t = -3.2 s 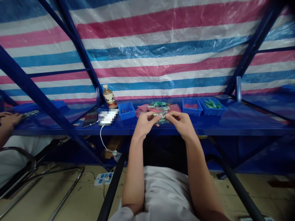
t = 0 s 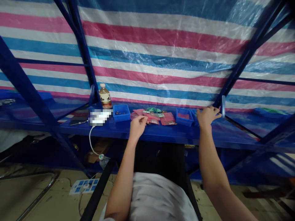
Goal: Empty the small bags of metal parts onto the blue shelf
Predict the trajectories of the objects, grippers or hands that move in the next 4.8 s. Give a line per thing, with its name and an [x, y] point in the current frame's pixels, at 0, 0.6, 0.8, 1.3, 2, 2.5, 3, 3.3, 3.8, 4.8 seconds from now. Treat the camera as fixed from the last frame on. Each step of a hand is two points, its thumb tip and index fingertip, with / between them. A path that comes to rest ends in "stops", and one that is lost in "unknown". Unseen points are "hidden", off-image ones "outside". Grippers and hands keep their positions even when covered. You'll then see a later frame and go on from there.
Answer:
small clear-and-green plastic bag: hidden [159, 112] [165, 109] [152, 118] [153, 121] [153, 119] [154, 117] [154, 118] stops
left hand: [147, 118]/[148, 119] [146, 119]/[147, 120] [147, 119]/[148, 120] [154, 120]/[152, 119] [151, 117]/[149, 122] [157, 124]/[156, 120] [156, 123]/[156, 121] [156, 124]/[157, 121] [154, 121]/[155, 122] [153, 117]/[154, 122]
right hand: [199, 110]/[200, 109] [163, 115]/[160, 115] [164, 112]/[164, 112] [154, 121]/[153, 123] [155, 122]/[155, 125] [158, 120]/[157, 124] [157, 121]/[155, 123] [157, 121]/[156, 122] [157, 120]/[157, 124] [158, 119]/[158, 120]

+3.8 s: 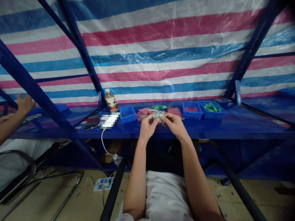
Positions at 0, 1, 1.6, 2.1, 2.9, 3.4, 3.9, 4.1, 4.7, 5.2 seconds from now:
small clear-and-green plastic bag: [159, 115] [159, 117] [160, 118] [193, 103] hidden hidden hidden hidden hidden hidden
small clear-and-green plastic bag: hidden hidden hidden hidden hidden [161, 107] [162, 105] [165, 98] [153, 115] [158, 118]
left hand: [159, 118]/[160, 119] [157, 115]/[159, 119] [158, 117]/[158, 119] [155, 116]/[156, 117] [154, 118]/[157, 119] [154, 119]/[156, 121] [155, 119]/[156, 121] [153, 118]/[154, 119] [154, 117]/[155, 117] [161, 119]/[160, 119]
right hand: [162, 117]/[162, 121] [162, 116]/[162, 117] [163, 118]/[164, 118] [196, 104]/[195, 106] [200, 101]/[204, 99] [166, 111]/[163, 111] [166, 104]/[163, 102] [170, 100]/[168, 98] [164, 115]/[160, 115] [160, 117]/[161, 117]

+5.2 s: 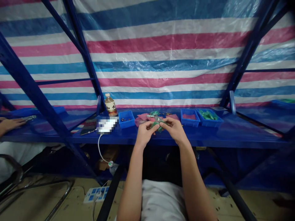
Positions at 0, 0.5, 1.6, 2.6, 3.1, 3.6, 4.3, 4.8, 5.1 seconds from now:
small clear-and-green plastic bag: [157, 124] [162, 122] [205, 113] hidden hidden hidden hidden hidden hidden
small clear-and-green plastic bag: hidden hidden hidden [150, 114] [155, 109] [158, 114] [162, 118] [189, 114] [213, 111]
left hand: [160, 125]/[159, 125] [161, 124]/[161, 121] [150, 119]/[151, 121] [143, 121]/[146, 122] [149, 110]/[150, 111] [159, 114]/[158, 114] [160, 116]/[161, 116] [157, 116]/[159, 118] [151, 117]/[153, 119]
right hand: [159, 124]/[160, 124] [165, 121]/[164, 121] [204, 115]/[205, 117] [152, 114]/[150, 116] [159, 109]/[160, 108] [160, 117]/[160, 115] [163, 115]/[163, 117] [188, 114]/[191, 116] [213, 113]/[215, 115]

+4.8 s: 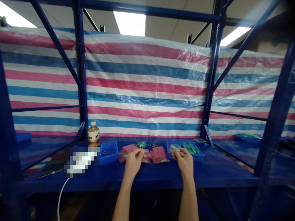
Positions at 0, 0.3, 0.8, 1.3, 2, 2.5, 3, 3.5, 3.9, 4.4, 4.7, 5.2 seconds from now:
small clear-and-green plastic bag: [174, 149] [195, 146] [192, 149] hidden hidden hidden hidden hidden hidden hidden hidden hidden
small clear-and-green plastic bag: [142, 145] [142, 145] [142, 145] [142, 145] [142, 145] [140, 144] [141, 136] [143, 160] [142, 156] stops
left hand: [144, 151]/[146, 153] [138, 152]/[139, 154] [133, 154]/[136, 155] [133, 155]/[136, 156] [134, 155]/[137, 157] [133, 155]/[136, 156] [130, 152]/[134, 154] [144, 159]/[143, 160] [141, 156]/[141, 158] [140, 156]/[142, 160] [141, 156]/[142, 158] [143, 158]/[143, 159]
right hand: [174, 149]/[177, 150] [195, 148]/[198, 150] [194, 151]/[194, 150] [174, 144]/[175, 142] [146, 145]/[142, 140] [143, 145]/[140, 138] [141, 138]/[140, 136] [149, 158]/[144, 156] [146, 155]/[145, 158] [146, 157]/[149, 162] [144, 161]/[143, 158] [145, 161]/[145, 160]

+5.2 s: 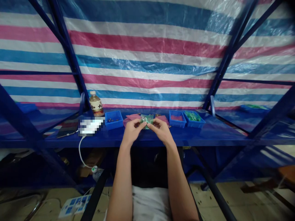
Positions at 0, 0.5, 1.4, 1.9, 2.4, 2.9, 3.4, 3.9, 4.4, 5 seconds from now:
small clear-and-green plastic bag: [147, 121] [178, 112] [192, 116] hidden hidden hidden hidden hidden hidden hidden
small pink plastic bag: [162, 119] [162, 119] [162, 119] [162, 119] [161, 121] [151, 117] [148, 120] [147, 122] stops
left hand: [147, 123]/[146, 124] [146, 121]/[148, 122] [142, 121]/[144, 125] [136, 121]/[140, 122] [137, 121]/[140, 123] [137, 121]/[140, 122] [146, 123]/[144, 120] [147, 126]/[145, 119] [145, 127]/[145, 129] [148, 129]/[145, 122]
right hand: [148, 125]/[148, 124] [180, 114]/[181, 115] [193, 118]/[193, 120] [163, 119]/[161, 117] [151, 124]/[148, 123] [158, 117]/[156, 116] [155, 118]/[154, 117] [151, 121]/[151, 120] [155, 125]/[152, 126] [155, 124]/[153, 122]

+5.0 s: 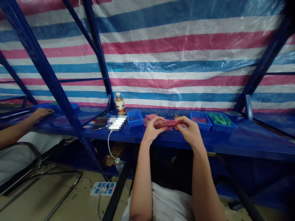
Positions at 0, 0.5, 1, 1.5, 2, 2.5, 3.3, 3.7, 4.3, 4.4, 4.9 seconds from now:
small pink plastic bag: [167, 123] [170, 128] [177, 127] [178, 124] [198, 113] [197, 118] stops
left hand: [169, 128]/[165, 121] [172, 133]/[170, 129] [172, 132]/[171, 127] [172, 130]/[171, 127] [163, 123]/[164, 125] [164, 124]/[164, 126] [163, 124]/[164, 126] [162, 123]/[163, 125] [158, 120]/[159, 121] stops
right hand: [176, 124]/[174, 122] [172, 130]/[170, 129] [178, 130]/[176, 128] [182, 125]/[179, 123] [202, 111]/[201, 111] [200, 117]/[198, 119] [204, 120]/[197, 120] unknown

